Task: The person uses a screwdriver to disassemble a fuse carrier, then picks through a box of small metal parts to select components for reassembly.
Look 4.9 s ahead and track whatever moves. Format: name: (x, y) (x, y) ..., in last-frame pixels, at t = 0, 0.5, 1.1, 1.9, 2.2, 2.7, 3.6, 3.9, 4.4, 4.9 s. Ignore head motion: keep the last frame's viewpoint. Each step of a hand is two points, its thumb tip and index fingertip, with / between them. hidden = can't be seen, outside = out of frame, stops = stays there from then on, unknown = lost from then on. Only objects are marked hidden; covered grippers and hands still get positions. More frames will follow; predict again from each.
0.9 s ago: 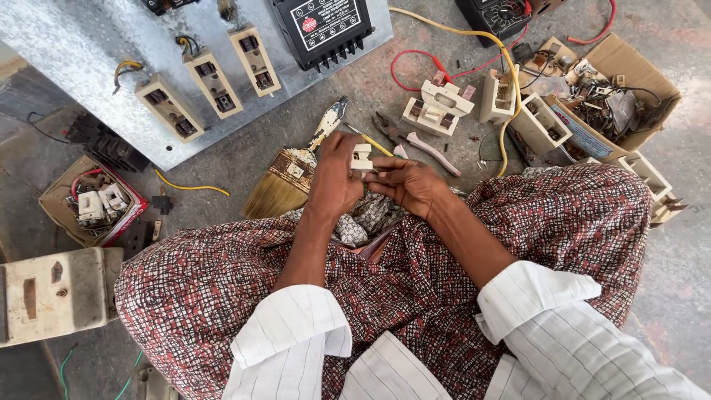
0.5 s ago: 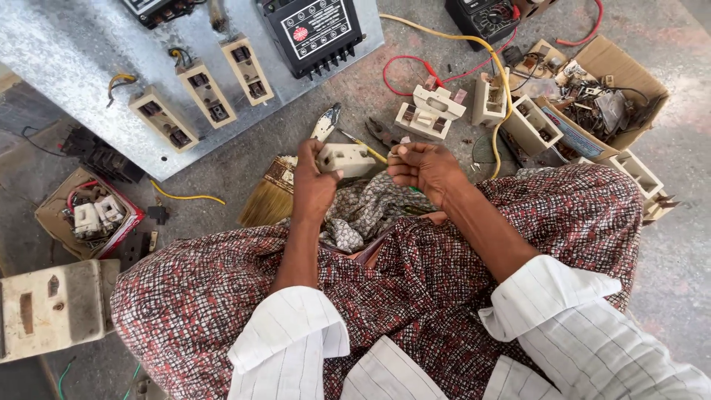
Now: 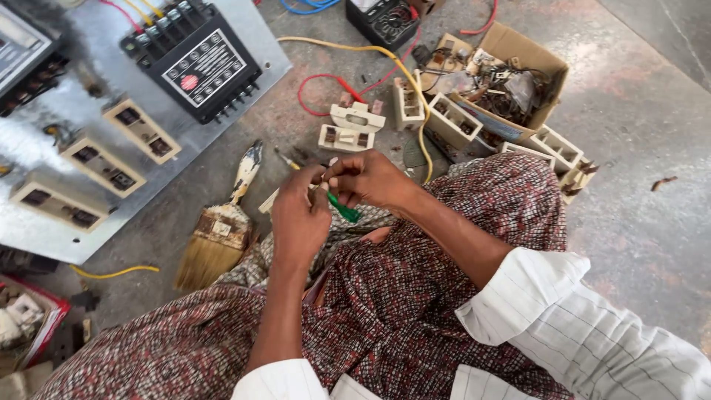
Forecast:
small metal fuse contact: (324, 178) (439, 104) hidden hidden hidden hidden hidden hidden hidden hidden
left hand: (320, 191)/(317, 172) (437, 116)/(434, 113) (452, 112)/(464, 96) (448, 113)/(455, 98) (444, 113)/(450, 93) (440, 118)/(446, 111) (437, 123)/(447, 113) (438, 119)/(448, 109) (443, 121)/(454, 113) (446, 121)/(454, 116)
right hand: (331, 184)/(329, 185) (456, 104)/(450, 101) (474, 88)/(464, 76) (478, 84)/(478, 79) (480, 76)/(482, 74) (469, 91)/(474, 78) (472, 100)/(466, 89) (459, 105)/(450, 92) (483, 88)/(479, 72) (475, 102)/(464, 94)

